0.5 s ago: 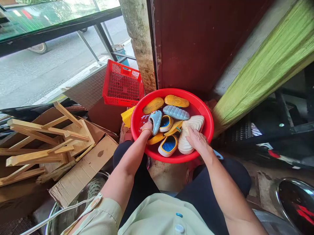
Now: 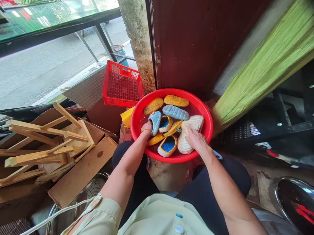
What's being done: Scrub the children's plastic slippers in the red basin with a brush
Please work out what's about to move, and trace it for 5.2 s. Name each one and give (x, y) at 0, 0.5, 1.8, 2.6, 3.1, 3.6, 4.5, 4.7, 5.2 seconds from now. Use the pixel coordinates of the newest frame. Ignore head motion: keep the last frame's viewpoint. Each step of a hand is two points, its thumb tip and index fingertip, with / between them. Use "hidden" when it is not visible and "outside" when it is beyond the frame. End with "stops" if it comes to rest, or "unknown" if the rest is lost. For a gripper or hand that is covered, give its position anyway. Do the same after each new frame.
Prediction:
scrub brush with blue handle: (193, 136) (191, 135) (189, 132) (191, 124) (177, 125) (176, 118) (184, 121) (187, 123) (188, 129)
light blue child's slipper: (176, 112) (176, 112) (174, 113) (170, 105) (163, 121) (165, 123) (169, 122) (170, 120) (173, 118)
light blue child's slipper: (155, 121) (155, 122) (148, 120) stops
left hand: (151, 123)/(150, 125) (151, 124)/(151, 125) (175, 116)/(179, 111) (173, 111)/(170, 105) (158, 113)/(163, 118) (159, 115)/(161, 119) (163, 117)/(161, 117) (174, 132)/(165, 117) (169, 128)/(177, 119)
right hand: (186, 137)/(187, 126) (186, 137)/(187, 126) (188, 137)/(186, 127) (190, 129)/(190, 120) (178, 131)/(178, 121) (175, 125)/(175, 116) (184, 126)/(185, 118) (187, 125)/(188, 117) (181, 128)/(182, 121)

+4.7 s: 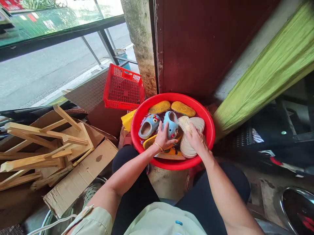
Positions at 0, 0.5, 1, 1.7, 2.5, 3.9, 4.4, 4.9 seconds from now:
scrub brush with blue handle: (188, 128) (189, 135) (196, 125) (206, 139) (193, 143) (199, 129) (183, 123) (166, 142)
light blue child's slipper: (171, 124) (175, 122) (167, 122) (168, 124) (165, 121) stops
yellow slipper with blue insole: (170, 154) (170, 154) (170, 154) (170, 154) (170, 154) (169, 129) (169, 133) (166, 122)
yellow slipper with blue insole: (173, 136) (173, 136) (173, 136) (173, 136) (173, 137) (164, 115) stops
left hand: (176, 137)/(166, 121) (170, 134)/(178, 125) (161, 125)/(160, 115) (172, 143)/(173, 129) (172, 150)/(172, 140) (166, 130)/(168, 131) (160, 125)/(167, 130) (158, 122)/(162, 123)
right hand: (189, 130)/(190, 122) (183, 133)/(183, 126) (196, 128)/(197, 121) (202, 138)/(201, 135) (190, 144)/(186, 134) (194, 131)/(198, 123) (183, 130)/(184, 122) (170, 148)/(166, 138)

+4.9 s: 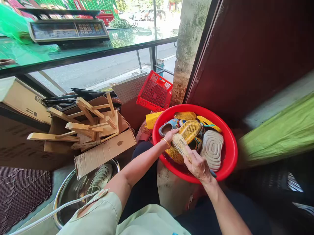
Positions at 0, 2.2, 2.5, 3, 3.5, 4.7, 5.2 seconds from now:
scrub brush with blue handle: (184, 149) (204, 149) (201, 139) (210, 138) (203, 138) (197, 150) (199, 151)
yellow slipper with blue insole: (188, 131) (182, 141) (184, 137) (188, 144) (182, 138) (182, 141) (185, 141)
left hand: (180, 129)/(183, 131) (181, 139)/(180, 136) (182, 137)/(183, 137) (185, 144)/(186, 135) (182, 145)/(179, 136) (180, 154)/(175, 144) (186, 159)/(178, 139)
right hand: (187, 156)/(185, 146) (203, 148)/(204, 144) (201, 143)/(205, 135) (208, 141)/(213, 135) (202, 142)/(206, 136) (197, 154)/(196, 150) (199, 155)/(197, 149)

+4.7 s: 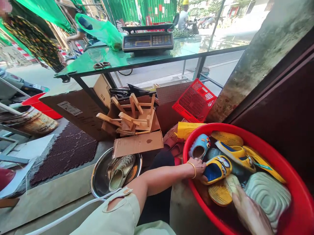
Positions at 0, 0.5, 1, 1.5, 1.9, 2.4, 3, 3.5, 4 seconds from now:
scrub brush with blue handle: (236, 191) (239, 193) (239, 193) (239, 193) (240, 194) (239, 193) (259, 189) (257, 187) (243, 190)
yellow slipper with blue insole: (216, 170) (220, 171) (221, 170) (220, 171) (220, 172) (219, 171) (219, 166) (229, 177) (225, 185)
left hand: (210, 185)/(205, 169) (217, 194)/(211, 164) (219, 190)/(211, 168) (218, 190)/(209, 169) (217, 186)/(208, 169) (216, 186)/(206, 170) (214, 170)/(211, 161) (220, 183)/(222, 173) unknown
right hand: (235, 197)/(234, 190) (239, 200)/(236, 190) (240, 201)/(239, 189) (240, 201)/(239, 189) (239, 200)/(237, 188) (239, 201)/(240, 189) (250, 192)/(260, 184) (259, 196)/(265, 186) (244, 194)/(245, 182)

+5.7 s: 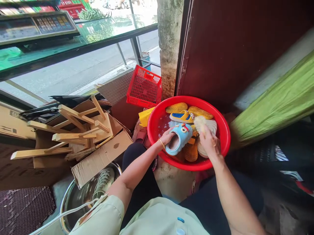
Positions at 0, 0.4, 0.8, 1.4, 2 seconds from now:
scrub brush with blue handle: (203, 129) (198, 139) (199, 151) (202, 149) (202, 149)
light blue child's slipper: (179, 138) (175, 128) (175, 134) (170, 133) (170, 133)
left hand: (176, 132)/(178, 128) (175, 136)/(172, 120) (175, 139)/(173, 128) (183, 158)/(185, 148) (195, 162)/(197, 157)
right hand: (200, 134)/(202, 126) (195, 141)/(199, 132) (196, 139)/(198, 133) (214, 163)/(211, 159) (269, 189)/(261, 176)

